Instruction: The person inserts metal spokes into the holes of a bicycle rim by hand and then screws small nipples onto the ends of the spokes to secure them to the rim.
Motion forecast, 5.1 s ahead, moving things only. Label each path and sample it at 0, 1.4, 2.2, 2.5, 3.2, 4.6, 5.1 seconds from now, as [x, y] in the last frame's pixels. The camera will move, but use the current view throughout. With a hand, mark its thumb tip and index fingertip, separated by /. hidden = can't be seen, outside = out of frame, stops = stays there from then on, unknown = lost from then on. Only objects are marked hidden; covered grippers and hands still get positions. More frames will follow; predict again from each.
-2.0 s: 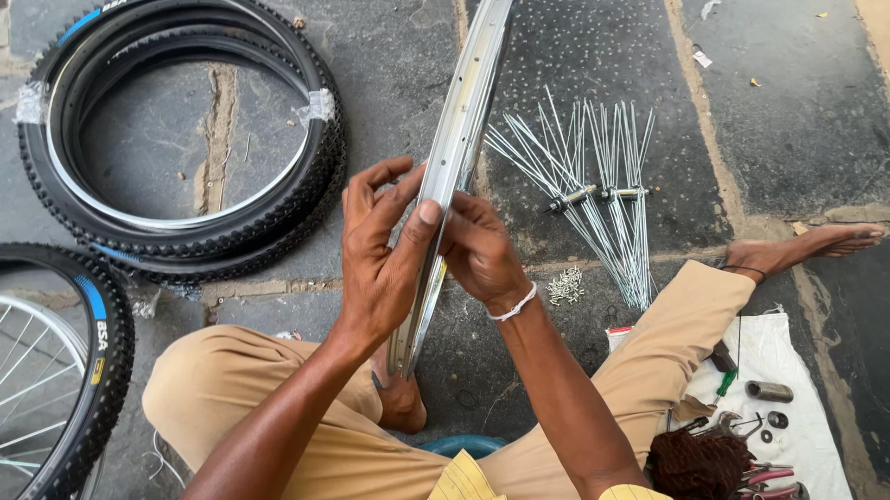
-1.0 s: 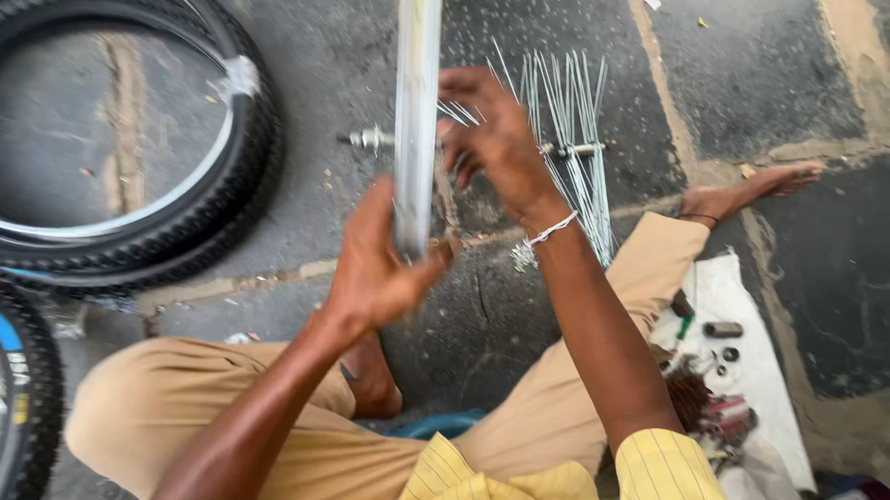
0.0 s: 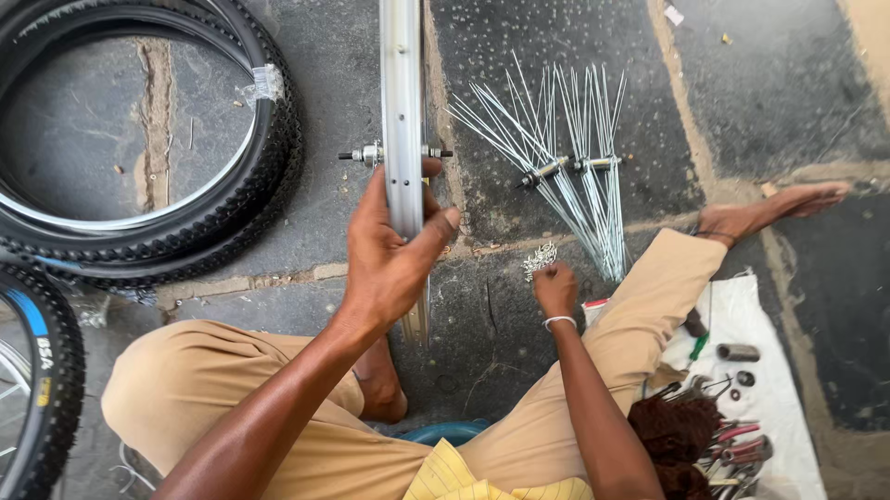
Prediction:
silver bicycle rim with hub and spokes: [403, 150] [391, 145] [378, 139] [407, 160] [422, 159] hidden [397, 154]
left hand: [454, 216]/[436, 175] [456, 218]/[431, 167] [333, 212]/[334, 169] [322, 217]/[318, 185] [302, 221]/[301, 183] unknown
right hand: [539, 269]/[541, 273] [451, 191]/[422, 148] [368, 230]/[338, 181] [353, 235]/[325, 189] [315, 230]/[285, 206] [509, 296]/[517, 288] [470, 148]/[468, 155]

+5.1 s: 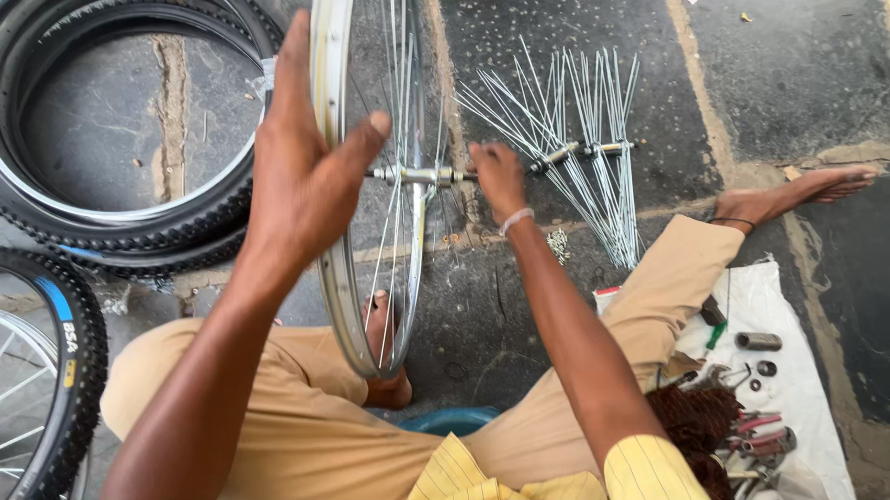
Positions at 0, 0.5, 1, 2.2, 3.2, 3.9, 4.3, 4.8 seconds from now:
silver bicycle rim with hub and spokes: [378, 174] [380, 133] [383, 149] [386, 168] [403, 172] [389, 168] [380, 159] [389, 157]
left hand: [387, 123]/[299, 15] [368, 113]/[284, 25] [359, 134]/[275, 34] [344, 182]/[284, 36] [409, 136]/[378, 74] [405, 95]/[371, 50] [382, 61]/[368, 58] [391, 60]/[390, 77]
right hand: [471, 150]/[470, 156] [444, 152]/[443, 145] [484, 209]/[477, 186] [458, 151]/[450, 142] [417, 206]/[433, 164] [453, 190]/[465, 195] [467, 191]/[477, 204] [479, 193]/[483, 194]

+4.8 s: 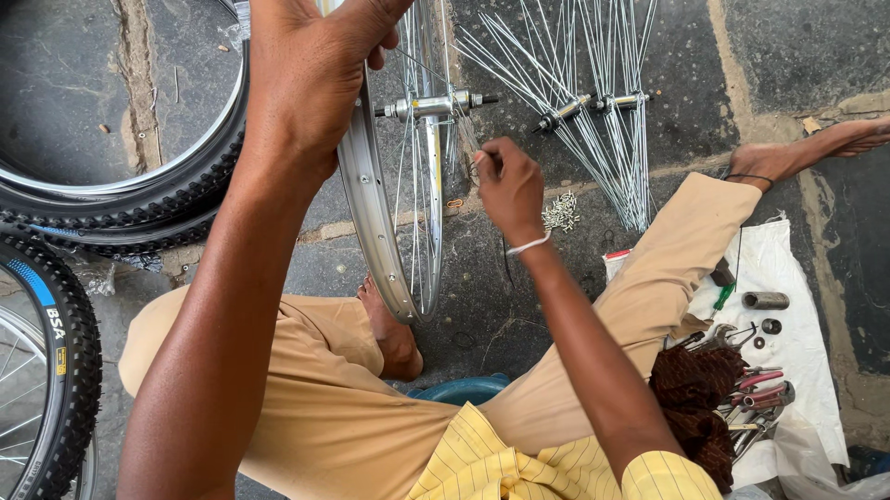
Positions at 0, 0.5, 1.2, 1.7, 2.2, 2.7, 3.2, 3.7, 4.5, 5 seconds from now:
silver bicycle rim with hub and spokes: [400, 111] [399, 106] [397, 107] [395, 113] [397, 109] [407, 94] [412, 89] [410, 96] [435, 106] [409, 102]
left hand: outside/[401, 13] outside/[400, 3] outside outside outside [413, 76]/[359, 19] [425, 116]/[400, 20] [436, 124]/[413, 27] [485, 188]/[460, 132] [479, 153]/[436, 59]
right hand: [483, 150]/[488, 151] [436, 128]/[440, 145] [456, 133]/[452, 149] [451, 198]/[447, 190] [430, 87]/[420, 90] [455, 64]/[442, 75] [425, 76]/[427, 84] [579, 228]/[589, 227] [549, 191]/[551, 199] [447, 72]/[442, 59]

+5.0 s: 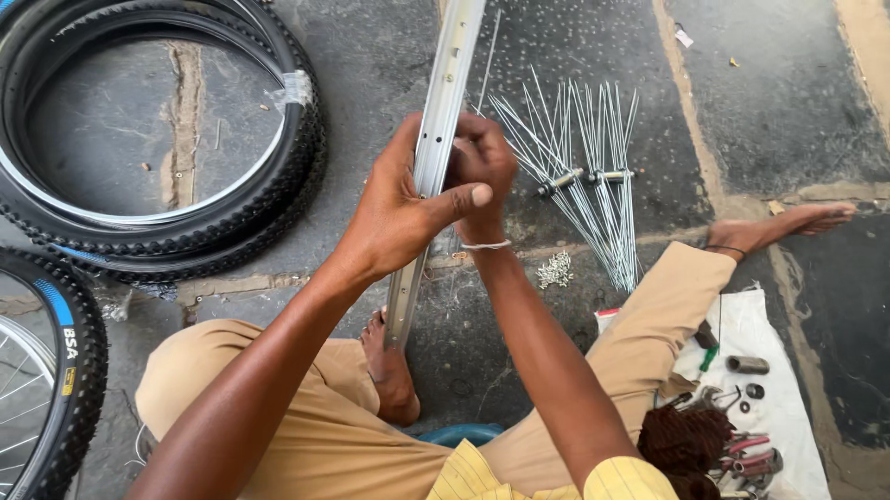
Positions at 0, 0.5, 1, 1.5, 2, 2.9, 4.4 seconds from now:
silver bicycle rim with hub and spokes: [437, 153] [453, 151] [462, 162] [449, 167] [422, 146] [448, 170] [366, 162]
left hand: [488, 195]/[459, 125] [494, 207]/[468, 145] [520, 212]/[489, 151] [504, 216]/[483, 148] [409, 142]/[407, 122] [384, 127]/[390, 114] [185, 147]/[202, 149]
right hand: [462, 138]/[459, 128] [472, 130]/[468, 130] [495, 132]/[485, 88] [474, 156]/[473, 134] [430, 149]/[399, 160] [403, 149]/[390, 160] [457, 195]/[462, 190]

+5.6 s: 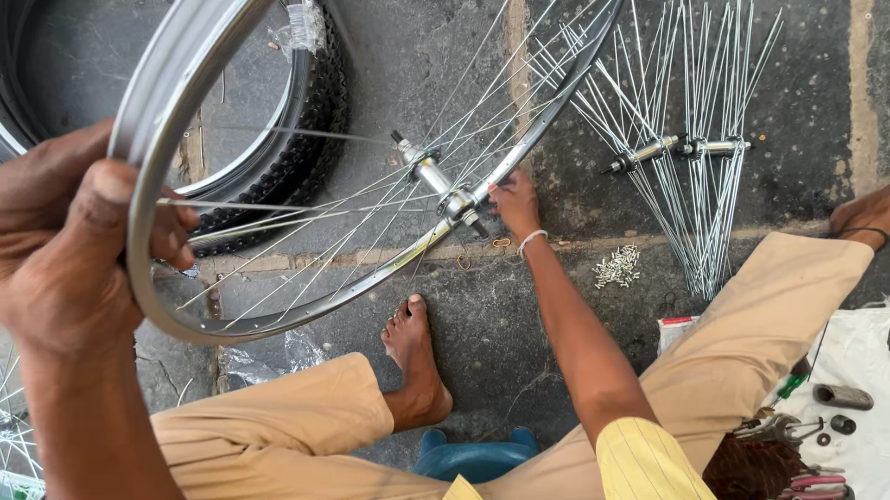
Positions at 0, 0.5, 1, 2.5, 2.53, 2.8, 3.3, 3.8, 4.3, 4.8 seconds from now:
silver bicycle rim with hub and spokes: [389, 160] [425, 171] [428, 152] [480, 188] [475, 190] [471, 202] [467, 229] [458, 183] [470, 207] [460, 211]
small metal spoke nipple: hidden hidden hidden hidden hidden hidden hidden hidden [676, 192] [449, 320]
left hand: [119, 170]/[155, 136] [326, 7]/[356, 98] outside/[358, 46] [514, 255]/[449, 86] [519, 258]/[455, 93] [509, 289]/[467, 179] [529, 286]/[447, 211] [524, 300]/[481, 238] [548, 325]/[505, 254] [541, 350]/[508, 249]
right hand: [494, 187]/[498, 181] [468, 239]/[461, 237] [459, 223]/[460, 219] [492, 151]/[515, 89] [476, 133]/[498, 69] [466, 230]/[502, 165] [651, 292]/[659, 285] [633, 274]/[645, 272] [681, 207]/[669, 195] [477, 315]/[431, 248]

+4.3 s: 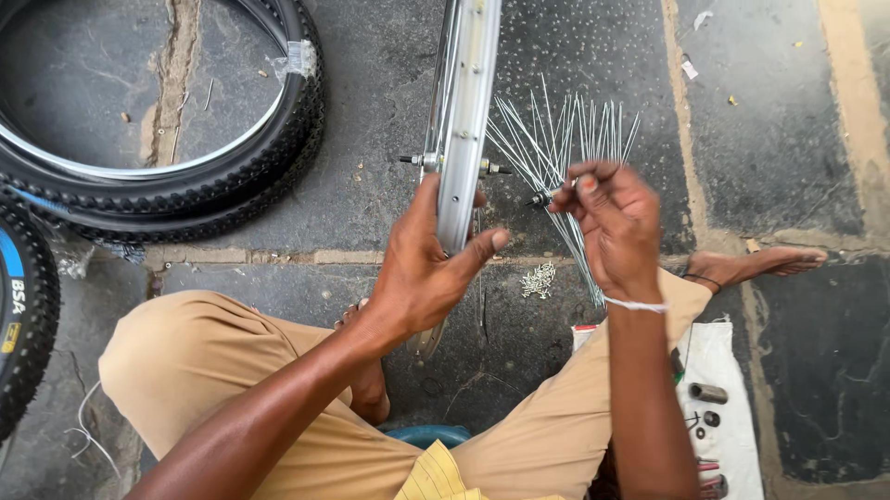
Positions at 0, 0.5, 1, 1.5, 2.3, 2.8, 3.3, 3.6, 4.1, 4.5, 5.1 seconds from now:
silver bicycle rim with hub and spokes: [459, 160] [455, 158] [460, 158] [414, 158] [424, 167] [429, 166] [435, 155] [452, 147] [466, 140] [475, 136] [473, 138]
small metal spoke nipple: [574, 182] [456, 208] hidden hidden hidden hidden hidden hidden hidden hidden hidden
left hand: [506, 236]/[477, 198] [503, 249]/[483, 186] [485, 249]/[475, 204] [388, 202]/[388, 164] [323, 192]/[326, 153] [324, 194]/[327, 154] [346, 178]/[340, 152] [401, 171]/[398, 162] [485, 188]/[439, 106] [489, 189]/[446, 108] [487, 196]/[465, 121]
right hand: [578, 191]/[570, 185] [473, 205]/[452, 157] [462, 224]/[463, 203] [408, 191]/[385, 180] [343, 208]/[321, 197] [344, 200]/[332, 203] [384, 190]/[379, 153] [458, 206]/[461, 199] [449, 191]/[465, 170] [462, 179]/[463, 190] [486, 182]/[477, 158]

